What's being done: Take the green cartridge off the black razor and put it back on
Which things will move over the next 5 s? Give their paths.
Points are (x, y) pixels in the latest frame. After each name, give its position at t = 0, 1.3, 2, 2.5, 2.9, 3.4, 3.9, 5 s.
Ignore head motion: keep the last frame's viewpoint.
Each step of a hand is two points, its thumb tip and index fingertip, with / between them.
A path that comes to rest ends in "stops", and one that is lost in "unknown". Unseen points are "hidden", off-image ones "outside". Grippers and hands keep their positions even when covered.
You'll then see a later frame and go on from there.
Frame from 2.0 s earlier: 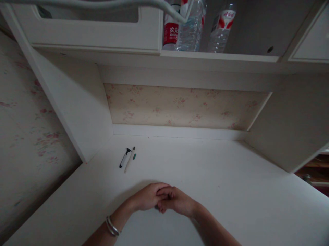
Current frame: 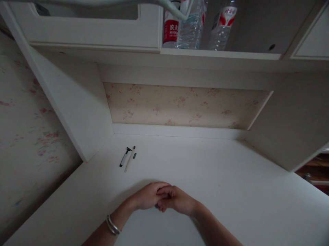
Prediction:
black and silver razor handle: (124, 159) (124, 159) (124, 159) (125, 155) (124, 156) (146, 161) (176, 184) (176, 192)
green razor cartridge: (129, 149) (129, 149) (129, 149) (130, 149) (128, 149) (148, 144) (178, 163) (170, 174)
left hand: (168, 201)/(174, 194) (168, 202)/(174, 195) (156, 179)/(160, 174) (127, 157)/(126, 153) (124, 159)/(122, 160) (146, 162)/(148, 161) (174, 182)/(176, 187) (164, 175)/(169, 168)
right hand: (159, 208)/(155, 200) (158, 208)/(155, 204) (159, 206)/(155, 202) (159, 207)/(156, 200) (159, 207)/(155, 201) (162, 193)/(157, 193) (178, 170)/(168, 173) (173, 176)/(166, 189)

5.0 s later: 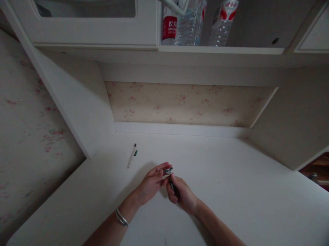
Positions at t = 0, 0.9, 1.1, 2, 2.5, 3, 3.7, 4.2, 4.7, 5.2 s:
black and silver razor handle: (174, 187) (175, 190) (175, 190) (175, 190) (175, 189) (177, 186) (182, 168) stops
left hand: (163, 171)/(168, 164) (164, 177)/(169, 168) (165, 177)/(169, 168) (167, 176)/(170, 169) (166, 176)/(170, 169) (163, 172)/(165, 165) (170, 179)/(165, 164) stops
right hand: (172, 173)/(165, 184) (171, 176)/(171, 190) (172, 176)/(173, 190) (173, 174)/(173, 191) (173, 173)/(174, 190) (172, 176)/(173, 185) (178, 168)/(179, 163) (183, 168)/(179, 164) (180, 168)/(177, 164) (179, 169)/(176, 164)

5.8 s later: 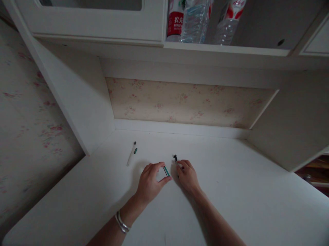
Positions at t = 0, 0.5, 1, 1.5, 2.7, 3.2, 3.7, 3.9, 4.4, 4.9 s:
green razor cartridge: (167, 172) (167, 173) (168, 176) (170, 182) (153, 159) stops
white toothbrush: (131, 154) (131, 154) (131, 154) (131, 154) hidden hidden hidden (159, 156) (160, 171) (158, 173)
left hand: (170, 178)/(165, 165) (169, 179)/(166, 166) (171, 184)/(171, 168) (168, 181)/(171, 180) (149, 162)/(150, 159) stops
right hand: (178, 165)/(176, 162) (172, 171)/(169, 173) (171, 173)/(170, 178) (171, 180)/(171, 183) unknown

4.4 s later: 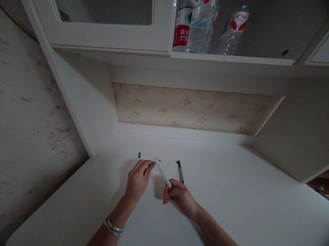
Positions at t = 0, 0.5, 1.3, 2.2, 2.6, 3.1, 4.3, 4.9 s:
right hand: (170, 195)/(167, 191) (167, 182)/(168, 195) (166, 183)/(166, 196) (167, 180)/(168, 192) (166, 180)/(167, 193) (166, 181)/(166, 195) (171, 179)/(173, 193) (169, 180)/(172, 199)

